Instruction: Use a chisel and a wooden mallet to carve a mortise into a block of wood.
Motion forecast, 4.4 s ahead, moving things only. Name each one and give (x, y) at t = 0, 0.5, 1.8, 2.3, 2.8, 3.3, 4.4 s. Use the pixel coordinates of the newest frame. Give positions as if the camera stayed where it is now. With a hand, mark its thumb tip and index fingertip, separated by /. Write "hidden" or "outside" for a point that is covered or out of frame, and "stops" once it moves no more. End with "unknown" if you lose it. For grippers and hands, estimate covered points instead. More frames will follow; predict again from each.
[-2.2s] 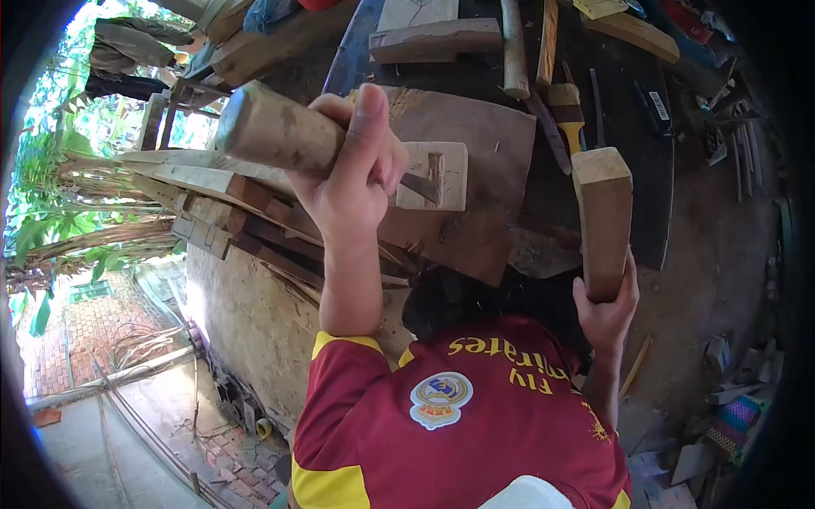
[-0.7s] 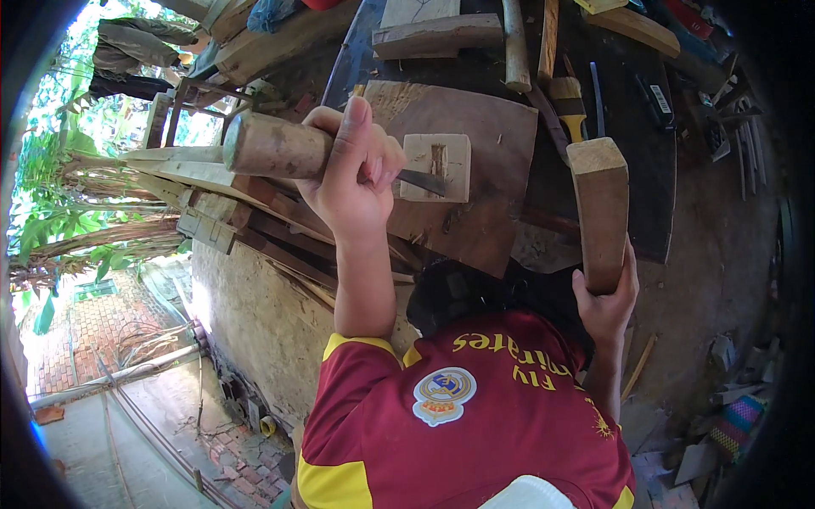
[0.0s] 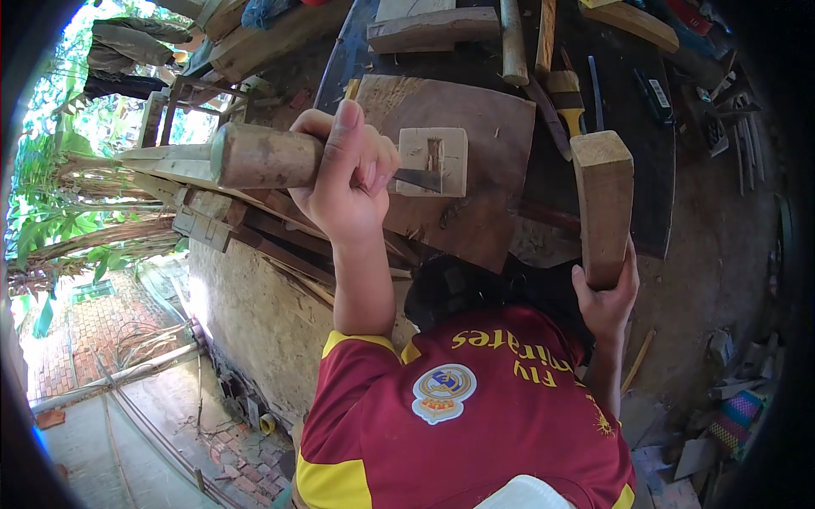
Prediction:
wooden-handled chisel: (301, 160) (305, 149) (608, 94) (652, 117) (668, 140) (657, 136) (663, 132)
wooden club mallet: (604, 205) (606, 203) hidden hidden (777, 283) stops
left hand: (332, 111)/(342, 148) (363, 102)/(359, 137) (587, 167)/(565, 133) (618, 166)/(600, 140) (627, 179)/(608, 147) (619, 168)/(595, 139) (625, 171)/(605, 143)

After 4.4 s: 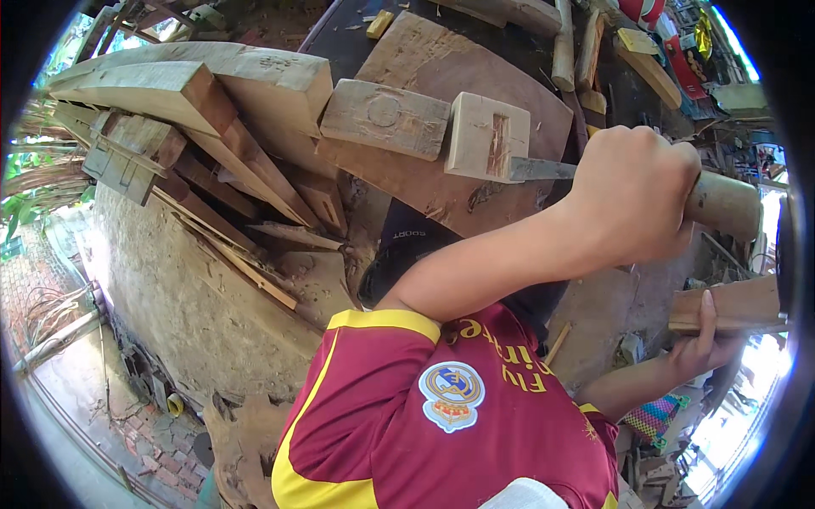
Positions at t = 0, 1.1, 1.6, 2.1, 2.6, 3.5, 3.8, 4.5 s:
wooden-handled chisel: (712, 200) (693, 198) (669, 198) (684, 211) (679, 192) (675, 157) (663, 181) (677, 165)
wooden club mallet: (730, 305) (737, 279) (711, 300) (703, 298) (704, 298) (730, 193) (709, 270) (704, 273)
left hand: (671, 211)/(667, 185) (655, 204)/(650, 185) (635, 203)/(631, 185) (650, 210)/(649, 191) (650, 194)/(649, 175) (649, 170)/(642, 152) (634, 183)/(632, 167) (654, 165)/(654, 151)
right hand: (712, 297)/(741, 295) (705, 283)/(745, 286) (691, 288)/(719, 289) (676, 294)/(706, 294) (678, 295)/(709, 292) (693, 236)/(727, 235) (690, 259)/(719, 256) (676, 270)/(707, 267)

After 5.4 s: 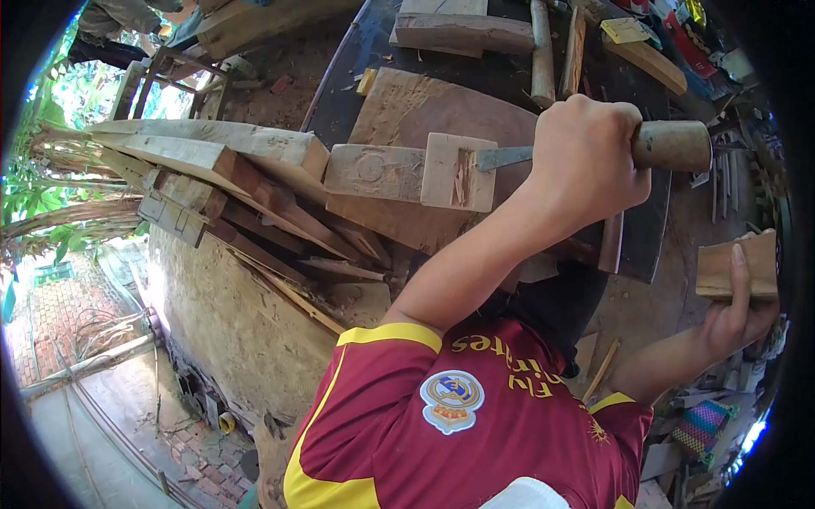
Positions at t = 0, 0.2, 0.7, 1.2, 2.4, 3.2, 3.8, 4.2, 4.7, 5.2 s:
wooden-handled chisel: (656, 145) (658, 147) (653, 126) (646, 109) (416, 177) (490, 220) (460, 211) (585, 308) (627, 287) (628, 272)
wooden club mallet: (739, 267) (737, 268) (734, 262) (746, 249) (665, 276) (651, 278) (647, 276) (650, 278) (665, 289) (668, 288)
square wood block with mortise: (458, 172) (458, 172) (458, 172) (458, 172) (464, 170) (497, 189) (454, 177) (453, 189) stops
left hand: (632, 152)/(621, 144) (634, 156)/(622, 147) (630, 139)/(618, 127) (626, 126)/(615, 117) (438, 205)/(446, 131) (505, 234)/(466, 173) (469, 221)/(434, 172) (554, 310)/(568, 284) (594, 286)/(604, 264) (600, 273)/(606, 254)
right hand: (744, 254)/(769, 242) (736, 257)/(764, 245) (729, 253)/(762, 237) (761, 234)/(779, 219) (612, 305)/(650, 284) (600, 312)/(636, 291) (597, 308)/(636, 288) (598, 310)/(633, 292) (612, 311)/(646, 294) (616, 311)/(649, 295)

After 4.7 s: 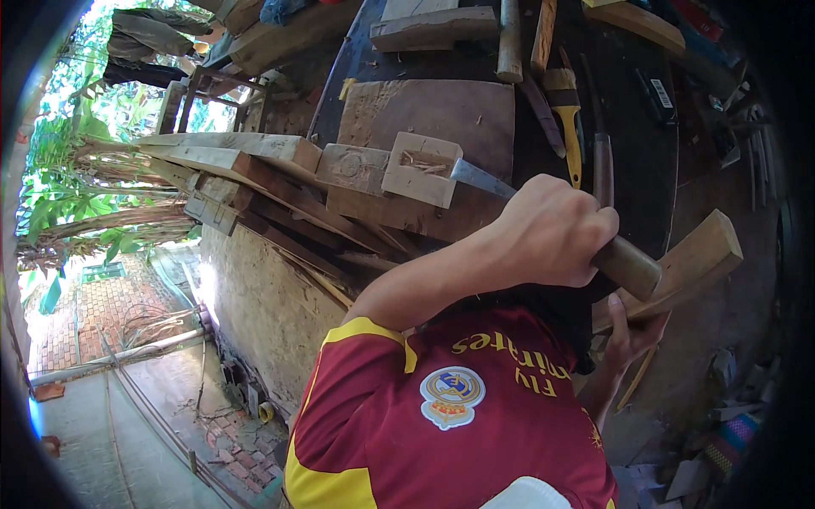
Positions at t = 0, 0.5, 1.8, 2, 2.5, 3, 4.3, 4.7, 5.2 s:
wooden-handled chisel: (616, 258) (612, 239) (608, 216) (612, 216) (591, 199) (622, 222) (618, 180) (620, 171) (614, 180)
wooden club mallet: (681, 270) (685, 269) (710, 275) (694, 249) (674, 232) (710, 280) (741, 281) (729, 193) (722, 212)
left hand: (578, 258)/(585, 233) (582, 242)/(581, 219) (590, 231)/(577, 201) (578, 220)/(574, 197) (564, 203)/(558, 184) (590, 224)/(585, 200) (588, 195)/(578, 170) stops
right hand: (620, 296)/(660, 277) (624, 296)/(663, 278) (653, 286)/(689, 287) (639, 281)/(682, 278) (641, 280)/(682, 270) (662, 283)/(701, 281) (696, 263)/(742, 263) (680, 252)/(730, 249) (673, 261)/(719, 255)

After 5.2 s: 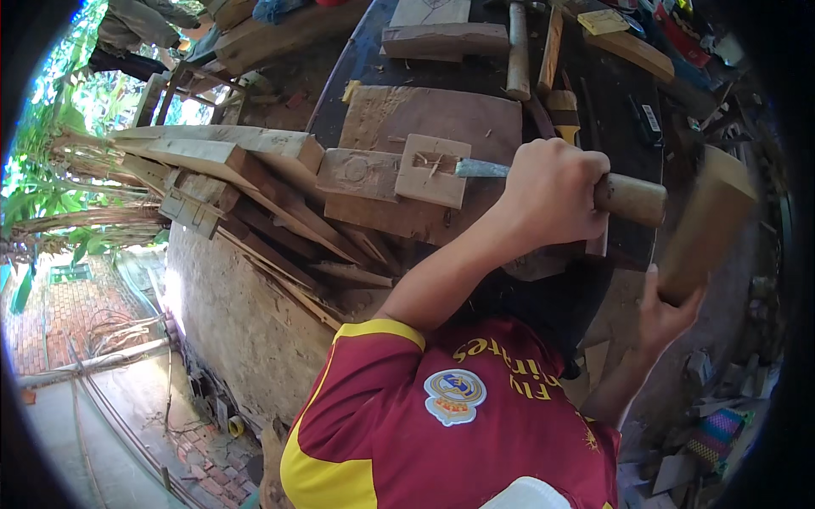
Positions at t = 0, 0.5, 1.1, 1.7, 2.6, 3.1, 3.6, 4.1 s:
wooden-handled chisel: (618, 195) (614, 201) (601, 203) (604, 203) (569, 172) (628, 220) (606, 230) (578, 193)
wooden club mallet: (704, 224) (704, 284) (698, 254) (698, 277) (655, 223) (696, 248) (701, 248) (653, 229)
left hand: (595, 202)/(588, 185) (587, 209)/(584, 191) (577, 205)/(577, 189) (580, 206)/(577, 191) (554, 184)/(546, 166) (604, 228)/(595, 208) (586, 237)/(579, 215) (561, 208)/(561, 184)
right hand: (660, 267)/(701, 261) (649, 278)/(688, 271) (647, 288)/(683, 274) (650, 293)/(686, 292) (628, 273)/(666, 246) (645, 280)/(689, 278) (651, 280)/(693, 277) (627, 272)/(671, 258)

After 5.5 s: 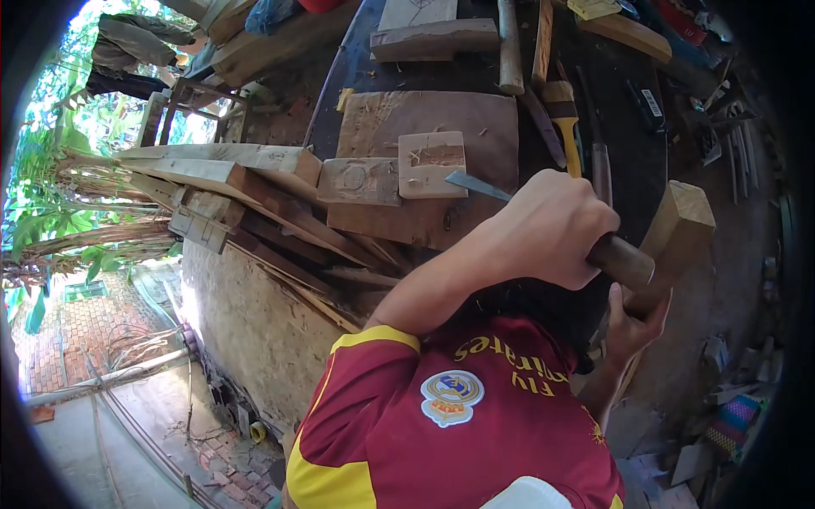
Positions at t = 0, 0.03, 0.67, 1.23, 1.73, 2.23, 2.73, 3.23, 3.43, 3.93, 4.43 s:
wooden-handled chisel: (611, 256) (613, 254) (616, 263) (613, 288) (614, 272) (615, 258) (622, 254) (623, 253) (623, 248) (625, 236) (586, 200)
wooden club mallet: (670, 239) (671, 239) (668, 241) (660, 249) (670, 254) (672, 251) (675, 251) (677, 253) (679, 253) (662, 252) (684, 288)
left hand: (583, 256)/(589, 237) (586, 255)/(592, 236) (588, 252)/(608, 231) (591, 304)/(595, 273) (585, 269)/(591, 250) (582, 262)/(587, 241) (587, 250)/(594, 234) (588, 253)/(596, 235) (587, 249)/(595, 230) (598, 238)/(594, 221) (565, 208)/(559, 194)
right hand: (618, 284)/(660, 271) (618, 283)/(661, 270) (619, 285)/(661, 271) (617, 287)/(658, 276) (625, 288)/(663, 283) (629, 282)/(667, 278) (632, 283)/(667, 276) (633, 284)/(668, 279) (635, 283)/(668, 279) (628, 292)/(671, 287) (648, 289)/(684, 292)

